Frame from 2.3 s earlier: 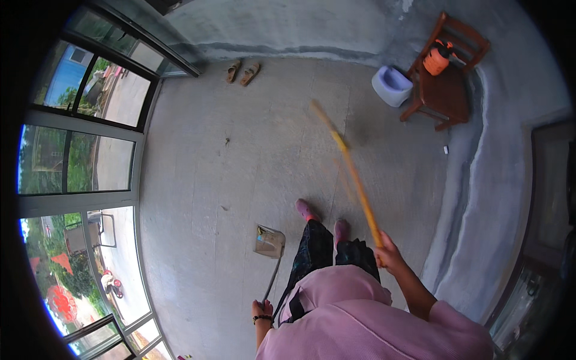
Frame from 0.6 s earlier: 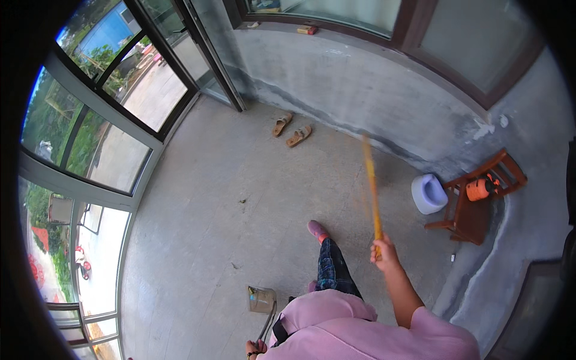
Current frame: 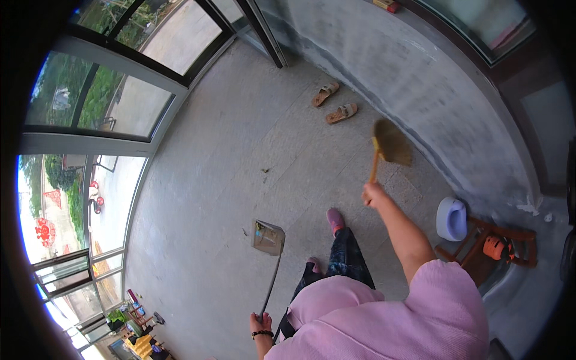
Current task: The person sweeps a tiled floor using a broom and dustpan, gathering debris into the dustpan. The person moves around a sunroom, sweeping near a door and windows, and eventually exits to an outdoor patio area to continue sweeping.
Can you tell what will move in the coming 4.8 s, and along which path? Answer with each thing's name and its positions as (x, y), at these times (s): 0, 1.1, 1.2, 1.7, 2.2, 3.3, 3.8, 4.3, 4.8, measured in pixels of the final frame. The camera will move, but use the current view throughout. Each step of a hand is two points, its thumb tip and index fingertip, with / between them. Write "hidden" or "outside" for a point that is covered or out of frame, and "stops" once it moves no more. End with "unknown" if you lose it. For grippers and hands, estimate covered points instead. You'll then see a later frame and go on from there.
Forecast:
straw broom with orange handle: (380, 151) (271, 168) (246, 177) (199, 194) (296, 182) (192, 240) (227, 250) (155, 224) (184, 294)
long-handled dustpan: (267, 238) (253, 261) (251, 262) (246, 272) (247, 268) (238, 291) (234, 287) (241, 279) (237, 282)
left hand: (252, 313)/(257, 316) (266, 314)/(271, 315) (267, 314)/(272, 315) (270, 308)/(274, 308) (267, 310)/(271, 311) (273, 317)/(277, 314) (266, 309)/(271, 305) (269, 296)/(273, 293) (265, 301)/(268, 298)
right hand: (363, 188)/(366, 186) (275, 198)/(278, 194) (253, 203)/(256, 200) (253, 207)/(252, 199) (318, 205)/(318, 202) (204, 205)/(209, 204) (226, 221)/(229, 224) (158, 193)/(160, 193) (178, 264)/(185, 265)

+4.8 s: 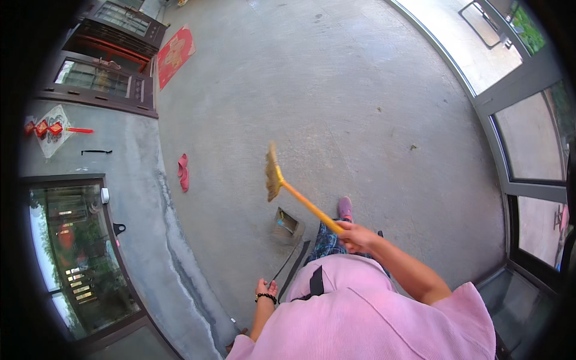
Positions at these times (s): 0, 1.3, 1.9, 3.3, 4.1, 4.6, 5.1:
straw broom with orange handle: (288, 187) (298, 158) (408, 112) (449, 188) (446, 156) (478, 162) (412, 317)
long-handled dustpan: (288, 228) (286, 220) (297, 218) (333, 168) (366, 116) (373, 106) (409, 124)
left hand: (263, 280)/(265, 283) (269, 274)/(273, 278) (276, 274)/(280, 278) (286, 211)/(286, 216) (300, 124)/(297, 130) (319, 96)/(316, 102) (356, 95)/(353, 100)
right hand: (341, 236)/(336, 223) (348, 203)/(344, 193) (438, 163)/(435, 154) (435, 306)/(444, 294) (416, 166)/(418, 169) (442, 233)/(445, 231) (395, 311)/(395, 312)

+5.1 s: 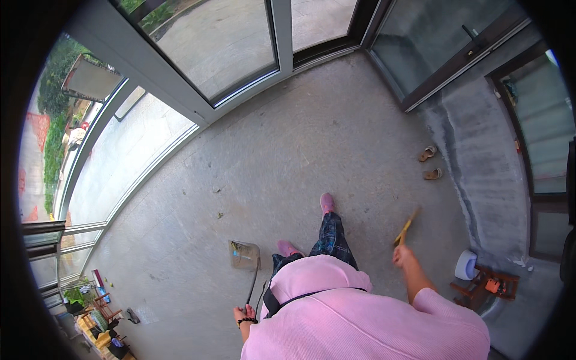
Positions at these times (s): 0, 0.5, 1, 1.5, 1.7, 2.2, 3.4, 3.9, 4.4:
straw broom with orange handle: (405, 229) (376, 138) (304, 147) (412, 138) (410, 131) (324, 83) (349, 24) (327, 20) (323, 16)
long-handled dustpan: (245, 256) (263, 230) (273, 225) (264, 190) (260, 166) (248, 153) (275, 130) (279, 127) (283, 128)
left hand: (238, 307)/(242, 309) (251, 301)/(257, 303) (256, 283)/(261, 285) (242, 239)/(247, 242) (232, 224)/(236, 228) (233, 201)/(238, 204) (278, 180)/(285, 182) (283, 176)/(289, 178) (284, 173)/(290, 175)
right hand: (396, 251)/(398, 251) (367, 187)/(367, 183) (359, 193)/(353, 186) (410, 171)/(409, 170) (392, 144)/(392, 144) (369, 110)/(365, 109) (404, 24)/(395, 23) (367, 21)/(363, 22) (362, 18)/(359, 18)

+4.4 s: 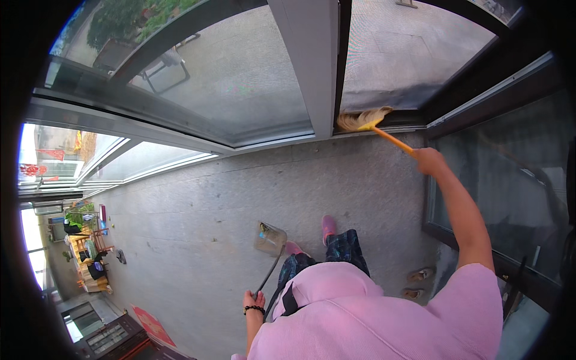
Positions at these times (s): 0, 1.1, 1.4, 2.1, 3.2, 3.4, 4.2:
straw broom with orange handle: (375, 129) (308, 191) (367, 183) (289, 193) (252, 213) (222, 229) (265, 223)
long-handled dustpan: (270, 239) (267, 240) (266, 241) (253, 248) (243, 274) stops
left hand: (247, 291)/(251, 294) (242, 291)/(246, 294) (243, 291)/(247, 294) (250, 305)/(254, 307) (253, 315)/(257, 316) (253, 314)/(257, 315) (259, 313)/(263, 313)
right hand: (425, 163)/(421, 158) (360, 246)/(356, 232) (413, 261)/(414, 244) (310, 238)/(309, 228) (264, 246)/(263, 243) (246, 249)/(245, 245) (271, 235)/(272, 234)

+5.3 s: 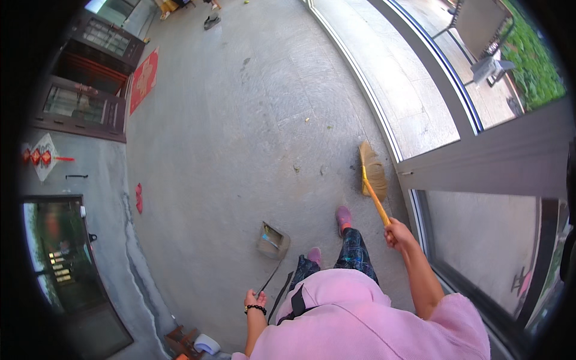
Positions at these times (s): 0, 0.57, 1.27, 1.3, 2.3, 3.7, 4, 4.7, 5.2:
straw broom with orange handle: (371, 184) (352, 120) (290, 120) (286, 125) (246, 190) (235, 276) (249, 218) (250, 233) (284, 165)
long-handled dustpan: (273, 242) (277, 229) (265, 246) (265, 247) (263, 274) (288, 310) (276, 306) (234, 252) (235, 245)
left hand: (253, 290)/(254, 293) (260, 294)/(263, 299) (273, 319)/(278, 322) (275, 320)/(279, 323) (293, 330)/(296, 331) (318, 346)/(321, 346) (295, 339)/(298, 339) (247, 311)/(250, 313) (243, 304)/(246, 307)
right hand: (388, 230)/(387, 224) (361, 159)/(360, 153) (316, 152)/(313, 147) (316, 158)/(313, 153) (301, 189)/(295, 187) (264, 263)/(264, 262) (297, 215)/(297, 214) (312, 244)/(311, 237) (336, 198)/(334, 190)

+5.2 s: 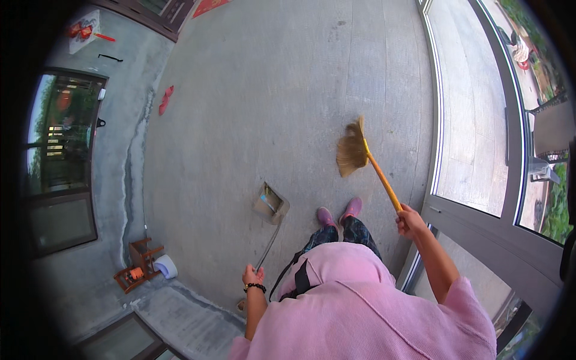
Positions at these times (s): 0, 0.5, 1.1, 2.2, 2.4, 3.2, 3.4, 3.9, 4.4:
straw broom with orange handle: (367, 158) (324, 159) (384, 136) (385, 152) (382, 141) (392, 172) (382, 173) (359, 264) (360, 176)
long-handled dustpan: (270, 203) (283, 201) (280, 151) (310, 107) (311, 114) (313, 125) (310, 129) (320, 135) (314, 139)
left hand: (250, 266)/(252, 269) (250, 256)/(251, 259) (246, 207)/(241, 207) (251, 115)/(248, 112) (252, 114)/(249, 115) (249, 123)/(243, 128) (254, 125)/(248, 130) (261, 123)/(255, 127) (257, 121)/(251, 126)
right hand: (399, 215)/(398, 205) (357, 197)/(355, 195) (386, 209)/(387, 206) (358, 194)/(354, 187) (346, 212)/(342, 197) (358, 205)/(360, 203) (347, 237)/(353, 234) (316, 273)/(319, 272) (316, 186)/(319, 188)

